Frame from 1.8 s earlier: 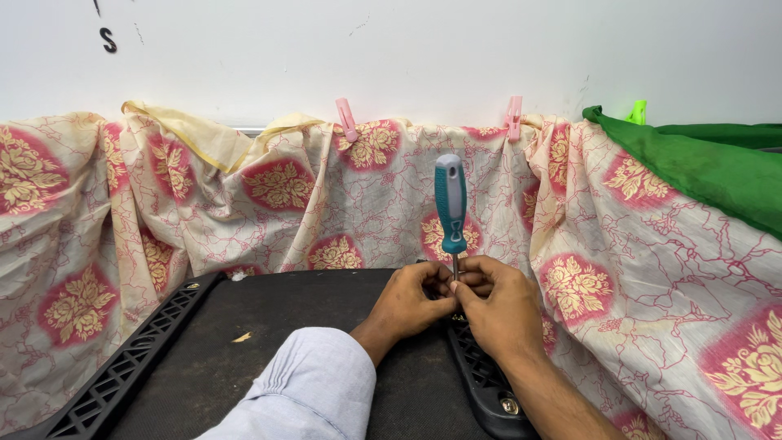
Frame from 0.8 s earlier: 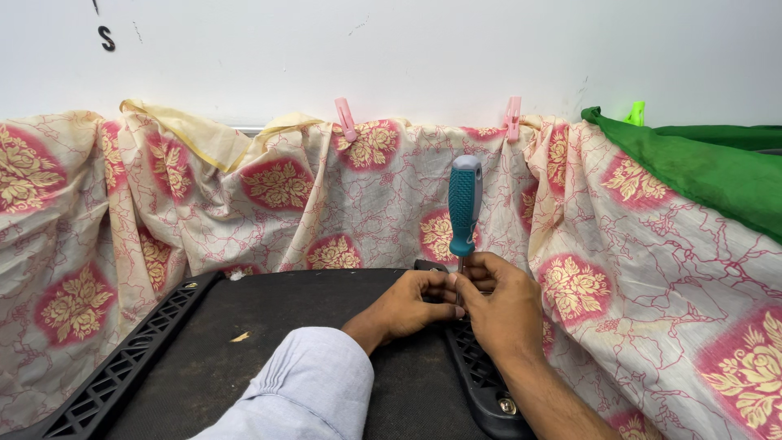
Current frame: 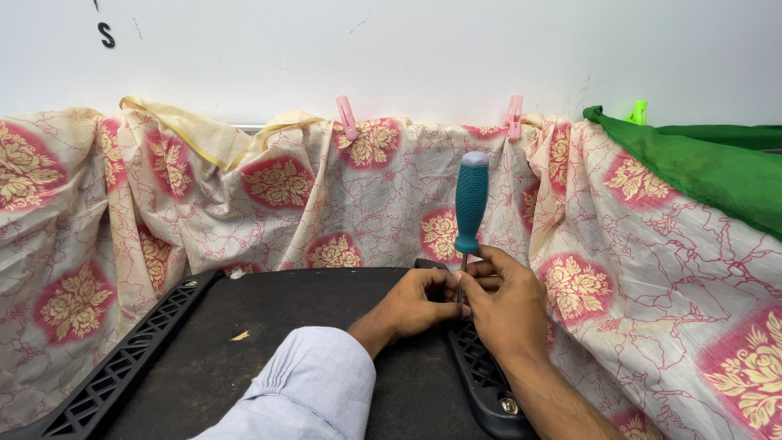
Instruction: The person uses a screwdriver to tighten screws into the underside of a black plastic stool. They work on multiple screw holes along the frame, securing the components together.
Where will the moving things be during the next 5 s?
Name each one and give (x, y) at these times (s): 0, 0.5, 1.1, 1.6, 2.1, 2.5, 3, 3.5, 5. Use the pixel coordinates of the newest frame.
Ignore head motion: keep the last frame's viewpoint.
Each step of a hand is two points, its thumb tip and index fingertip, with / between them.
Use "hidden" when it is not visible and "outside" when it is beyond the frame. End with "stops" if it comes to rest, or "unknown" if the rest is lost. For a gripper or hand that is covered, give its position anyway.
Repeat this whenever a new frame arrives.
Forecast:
teal and grey screwdriver: (467, 232) (479, 230) (491, 232) (489, 229) (460, 231) (496, 227) (501, 230) (545, 244) (512, 270)
left hand: (467, 314)/(467, 300) (463, 313)/(453, 303) (444, 312)/(463, 289) (461, 308)/(464, 294) (463, 317)/(455, 307) (461, 318)/(453, 310) (471, 308)/(459, 303) (461, 317)/(458, 309) (470, 324)/(459, 308)
right hand: (463, 277)/(470, 251) (473, 266)/(470, 258) (470, 273)/(482, 249) (464, 268)/(467, 255) (460, 276)/(461, 261) (479, 265)/(479, 254) (481, 267)/(482, 257) (501, 263)/(526, 250) (479, 247)/(483, 275)

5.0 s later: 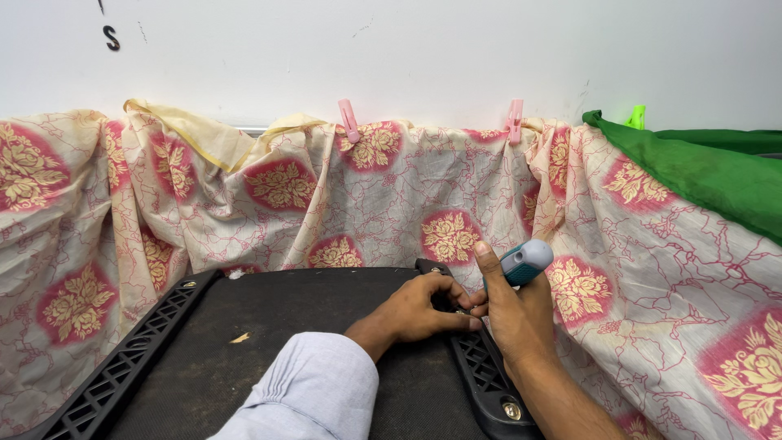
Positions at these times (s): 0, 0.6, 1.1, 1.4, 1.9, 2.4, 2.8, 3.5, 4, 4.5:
teal and grey screwdriver: (513, 271) (516, 270) (517, 270) (516, 270) (517, 270) (517, 271) (517, 272) (508, 275) (529, 289) (512, 317)
small brass screw: hidden (461, 314) (461, 313) hidden hidden hidden hidden hidden hidden (420, 286)
left hand: (471, 325)/(459, 309) (468, 326)/(472, 309) (465, 329)/(466, 308) (466, 321)/(450, 313) (466, 319)/(460, 311) (472, 316)/(454, 314) (450, 275)/(428, 290) (447, 296)/(447, 281) (443, 276)/(442, 277) (419, 294)/(425, 302)
right hand: (481, 248)/(483, 276) (484, 247)/(487, 278) (483, 248)/(484, 280) (483, 248)/(484, 279) (484, 248)/(484, 280) (484, 247)/(485, 282) (484, 248)/(484, 280) (492, 249)/(496, 260) (541, 252)/(521, 283) (530, 278)/(515, 304)

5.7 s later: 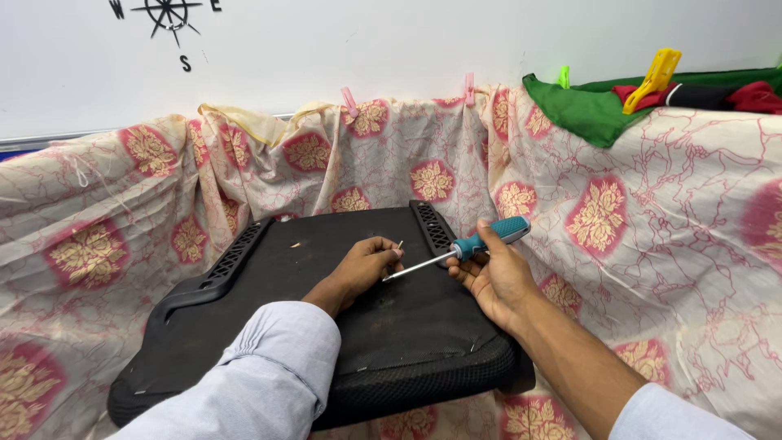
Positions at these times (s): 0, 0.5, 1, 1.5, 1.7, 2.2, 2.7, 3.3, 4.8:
teal and grey screwdriver: (463, 248) (423, 266) (433, 269) (414, 294) (402, 314) (368, 381) (388, 425) (397, 413) (431, 418)
small brass screw: (400, 244) hidden hidden hidden (392, 295) (336, 380) hidden hidden hidden
left hand: (400, 253)/(401, 255) (416, 269)/(424, 278) (419, 267)/(422, 278) (404, 280)/(407, 287) (384, 302)/(392, 300) (323, 391)/(343, 383) (298, 419)/(302, 407) (317, 416)/(318, 405) (319, 435)/(320, 404)
right hand: (486, 222)/(472, 239) (447, 238)/(428, 259) (456, 242)/(439, 259) (439, 268)/(417, 280) (432, 286)/(414, 298) (390, 373)/(385, 345) (403, 417)/(404, 398) (410, 405)/(416, 406) (446, 411)/(448, 403)

